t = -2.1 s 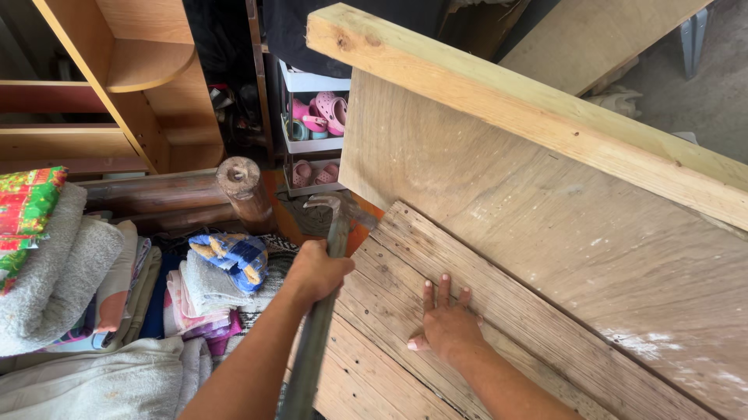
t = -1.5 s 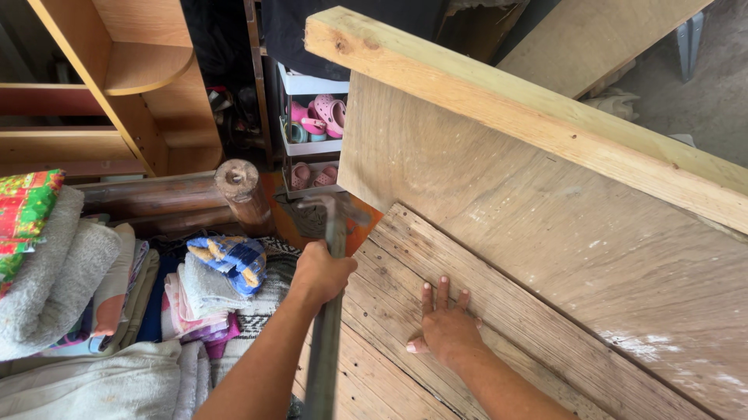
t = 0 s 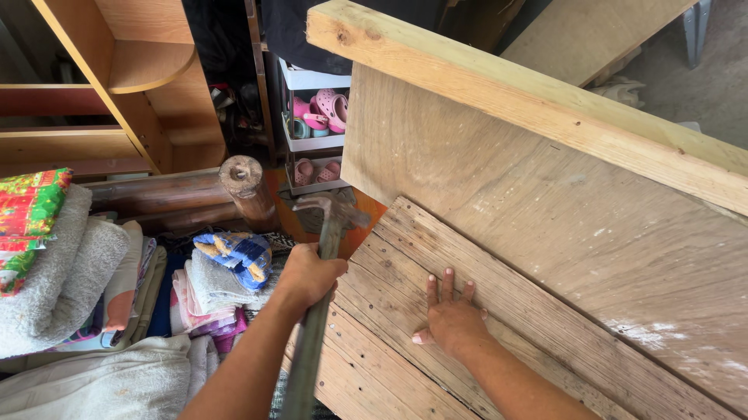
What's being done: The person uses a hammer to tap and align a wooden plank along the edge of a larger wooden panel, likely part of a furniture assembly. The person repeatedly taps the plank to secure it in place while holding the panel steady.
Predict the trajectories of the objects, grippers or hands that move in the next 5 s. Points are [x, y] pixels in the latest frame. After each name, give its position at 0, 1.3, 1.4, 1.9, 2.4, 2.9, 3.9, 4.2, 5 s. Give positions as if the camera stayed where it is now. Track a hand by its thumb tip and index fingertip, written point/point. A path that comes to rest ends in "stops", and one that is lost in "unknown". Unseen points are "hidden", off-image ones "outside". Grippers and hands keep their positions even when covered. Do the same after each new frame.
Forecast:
claw hammer with grey metal handle: [320, 286] [316, 290] [320, 288] [317, 291] [318, 292] [296, 333] [315, 319] [305, 301] [309, 306]
left hand: [343, 265]/[335, 269] [342, 271]/[330, 277] [339, 268]/[327, 273] [341, 274]/[332, 278] [337, 264]/[327, 271] [323, 290]/[313, 296] [332, 270]/[316, 273] [323, 269]/[313, 276] [335, 275]/[324, 282]

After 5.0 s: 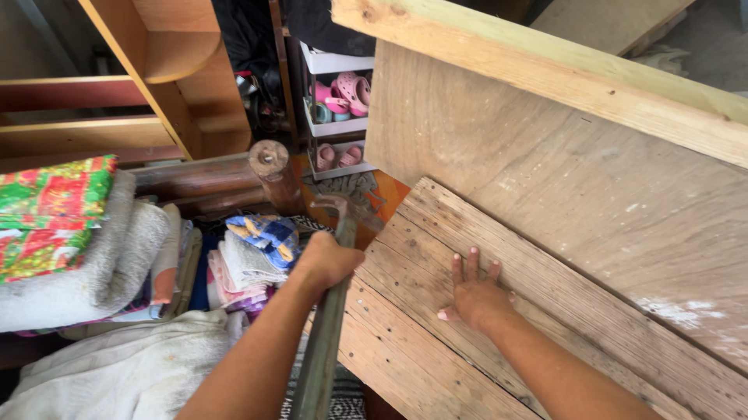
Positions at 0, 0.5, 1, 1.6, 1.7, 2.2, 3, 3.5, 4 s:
left hand: [357, 259]/[347, 266] [361, 253]/[352, 260] [360, 255]/[345, 259] [353, 256]/[344, 265] [351, 250]/[332, 250] [352, 258]/[340, 264] [346, 266]/[338, 274] [344, 267]/[334, 272] [348, 270]/[337, 280]

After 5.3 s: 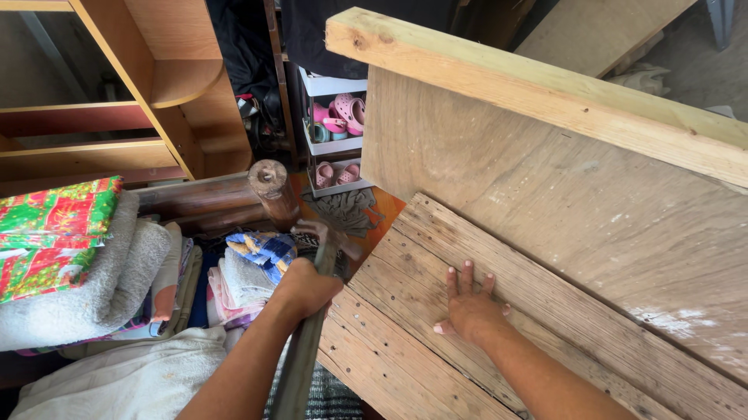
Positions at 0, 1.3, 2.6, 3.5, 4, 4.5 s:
claw hammer with grey metal handle: [312, 308] [317, 305] [306, 312] [293, 332] [283, 348] [274, 351]
left hand: [334, 285]/[324, 293] [339, 289]/[328, 299] [329, 304]/[319, 311] [312, 310]/[302, 320] [304, 325]/[289, 331] [300, 333]/[292, 341]
right hand: [435, 330]/[452, 269] [435, 328]/[453, 268] [438, 329]/[455, 267] [398, 363]/[423, 279] stops

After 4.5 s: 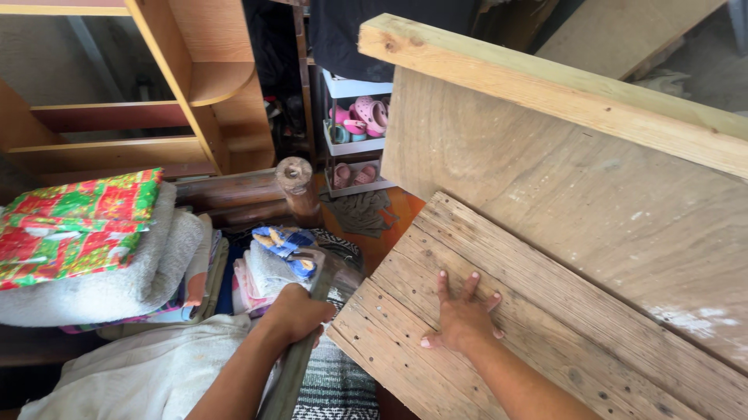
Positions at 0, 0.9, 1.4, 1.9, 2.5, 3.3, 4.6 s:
claw hammer with grey metal handle: [305, 329] [307, 329] [305, 323] [300, 318] [299, 315] [296, 320] [294, 318]
left hand: [329, 314]/[321, 322] [328, 317]/[317, 327] [325, 314]/[316, 324] [320, 310]/[308, 321] [317, 313]/[309, 320] [316, 320]/[306, 331] [312, 318]/[303, 325]

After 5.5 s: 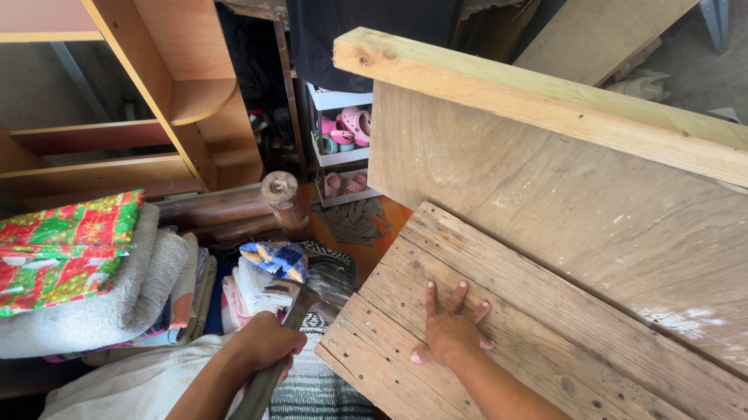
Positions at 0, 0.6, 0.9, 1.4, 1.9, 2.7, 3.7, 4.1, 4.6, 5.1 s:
claw hammer with grey metal handle: [280, 343] [271, 343] [274, 347] [278, 351] [278, 347] [267, 346] [268, 348] [273, 349] [279, 351] [293, 356]
left hand: [297, 347]/[288, 357] [287, 348]/[280, 360] [290, 350]/[279, 360] [295, 356]/[287, 367] [294, 354]/[282, 365] [279, 353]/[268, 366] [277, 366]/[268, 378] [283, 371]/[272, 382] [287, 374]/[276, 387] [303, 379]/[292, 381]

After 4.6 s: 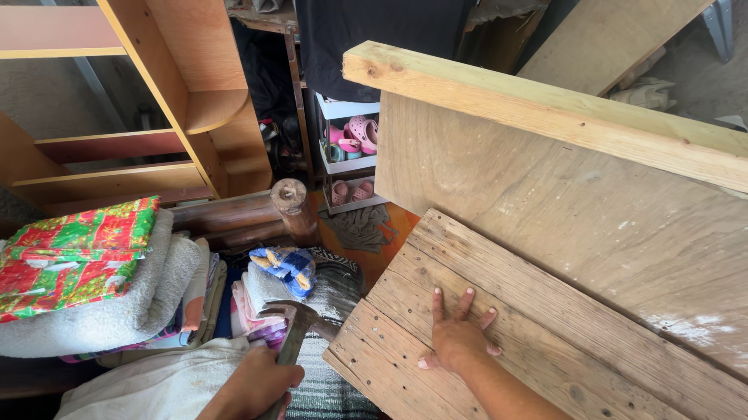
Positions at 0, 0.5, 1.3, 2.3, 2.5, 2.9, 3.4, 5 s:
claw hammer with grey metal handle: [288, 355] [301, 360] [440, 361] outside outside outside outside outside
wooden panel of nailed planks: [507, 341] [507, 341] [507, 341] [507, 341] [507, 341] [507, 341] outside outside
left hand: [294, 377]/[283, 390] [310, 383]/[299, 385] [470, 382]/[430, 360] outside outside outside [673, 376]/[681, 350] [675, 408]/[648, 336]
right hand: [418, 366]/[439, 287] [426, 368]/[439, 291] outside/[454, 399] outside outside outside outside outside

